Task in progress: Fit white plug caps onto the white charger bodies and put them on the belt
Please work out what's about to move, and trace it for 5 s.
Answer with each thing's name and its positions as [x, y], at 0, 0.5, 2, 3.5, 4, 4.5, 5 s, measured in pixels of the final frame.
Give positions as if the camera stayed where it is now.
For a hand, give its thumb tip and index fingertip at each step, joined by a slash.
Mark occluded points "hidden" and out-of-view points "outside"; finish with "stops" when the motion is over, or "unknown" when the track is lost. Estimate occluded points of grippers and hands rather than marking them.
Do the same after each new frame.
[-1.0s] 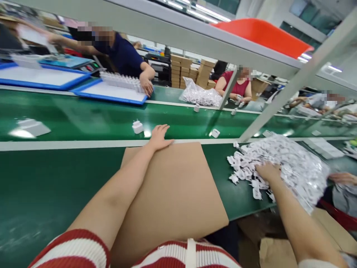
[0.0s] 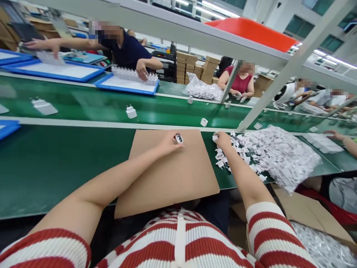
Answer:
white charger body: [179, 138] [173, 147] [152, 143] [89, 112] stops
white plug cap: [215, 138] [184, 144] [152, 141] [86, 107] stops
white charger body: [204, 122] [204, 122] [204, 122] [162, 119] [176, 140] [170, 148] [163, 147]
white plug cap: hidden hidden hidden [203, 134] [183, 151] [174, 147] [157, 144]
left hand: [184, 146]/[181, 137] [180, 153]/[180, 145] [179, 150]/[177, 149] [163, 124]/[166, 114] [178, 143]/[180, 140] [180, 153]/[178, 150] [180, 152]/[179, 150]
right hand: [216, 140]/[214, 135] [189, 143]/[192, 139] [182, 144]/[178, 147] [210, 141]/[209, 140] [192, 144]/[193, 147] [189, 149]/[190, 144] [184, 146]/[182, 150]

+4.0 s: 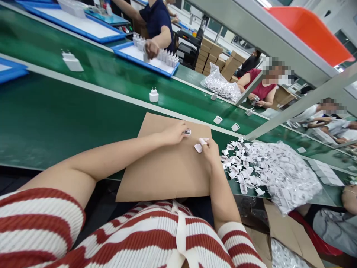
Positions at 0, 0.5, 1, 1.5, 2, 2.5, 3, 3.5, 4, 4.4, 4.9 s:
white charger body: [187, 132] [181, 139] [173, 136] [169, 135] [179, 136] [172, 97] [133, 83] stops
white plug cap: [199, 147] [191, 141] [172, 133] [167, 132] [180, 133] [173, 92] [132, 77] stops
white charger body: [218, 120] [218, 120] [218, 120] [218, 120] [218, 120] [218, 120] [188, 108] [189, 143] [184, 143] [184, 142] [183, 113]
white plug cap: hidden hidden hidden hidden hidden [224, 155] [215, 148] [204, 148] [191, 144] [190, 142] [183, 110]
left hand: [186, 135]/[189, 133] [186, 146]/[185, 142] [187, 145]/[185, 143] [185, 145]/[183, 143] [185, 146]/[185, 144] [172, 105]/[169, 101] [186, 113]/[187, 107] [190, 149]/[191, 144] [191, 150]/[187, 148] [190, 150]/[186, 148] [183, 119]/[182, 114]
right hand: [201, 140]/[200, 143] [197, 144]/[198, 140] [191, 140]/[188, 143] [191, 140]/[187, 143] [190, 142]/[186, 133] [228, 161]/[225, 154] [216, 144]/[213, 140] [203, 149]/[203, 140] [196, 147]/[188, 144] [193, 146]/[187, 143] [223, 152]/[225, 147]

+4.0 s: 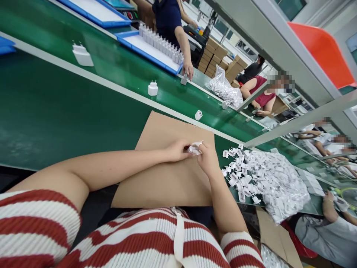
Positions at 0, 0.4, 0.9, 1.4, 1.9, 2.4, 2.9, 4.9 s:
white charger body: [191, 149] [191, 148] [189, 115] [173, 104] [159, 95] [159, 95] [159, 95] [121, 68]
white plug cap: [195, 148] [194, 146] [188, 111] [174, 100] [159, 89] [159, 89] [159, 89] [119, 62]
white charger body: [199, 115] [199, 115] [199, 115] [191, 106] [212, 143] [198, 155] [195, 153] [174, 86]
white plug cap: hidden hidden hidden [237, 153] [227, 157] [203, 153] [199, 151] [176, 80]
left hand: [195, 155]/[190, 152] [194, 154]/[189, 152] [188, 121]/[187, 116] [185, 106]/[183, 96] [196, 140]/[201, 135] [198, 156]/[194, 153] [197, 156]/[193, 153] [131, 75]/[134, 76]
right hand: [200, 152]/[192, 148] [197, 151]/[191, 147] [225, 158]/[226, 153] [226, 155]/[226, 147] [212, 150]/[214, 146] [203, 152]/[197, 145] [202, 155]/[193, 148] [195, 150]/[196, 142]

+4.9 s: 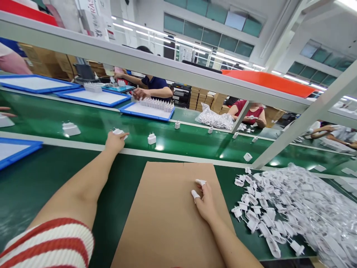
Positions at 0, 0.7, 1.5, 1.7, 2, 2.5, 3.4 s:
white charger body: [119, 133] [202, 193] [201, 181] [178, 153] [164, 143] [155, 154] [155, 154]
white plug cap: [117, 130] [203, 185] [202, 174] [178, 148] [164, 140] [154, 149] [154, 149]
left hand: [127, 136]/[130, 135] [198, 202]/[204, 179] [195, 179]/[193, 163] [177, 155]/[175, 145] [165, 147]/[160, 135] [158, 205]/[157, 184] [141, 203]/[150, 181]
right hand: [195, 191]/[195, 181] [197, 200]/[202, 180] [202, 190]/[213, 170] [214, 182]/[223, 172] [210, 183]/[217, 174] [211, 182]/[214, 174] [244, 211]/[252, 204]

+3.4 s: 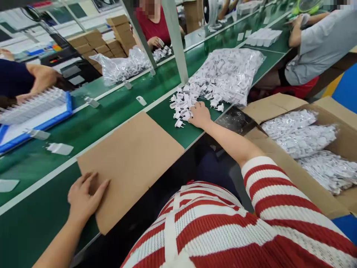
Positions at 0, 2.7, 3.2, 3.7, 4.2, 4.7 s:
white charger body: [141, 100] [141, 100] [141, 100] [141, 100] [141, 100] [66, 123]
white plug cap: hidden [231, 108] [212, 110] [193, 112] [139, 109] [108, 79]
right hand: [187, 118]/[191, 109] [232, 112]/[234, 109] unknown

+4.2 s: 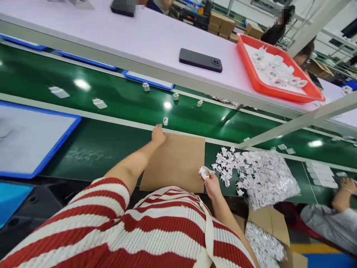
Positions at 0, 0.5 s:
white plug cap: [204, 173] [209, 166]
left hand: [166, 134]/[161, 125] [168, 125]/[168, 121]
right hand: [202, 173]/[203, 169] [208, 163]/[208, 166]

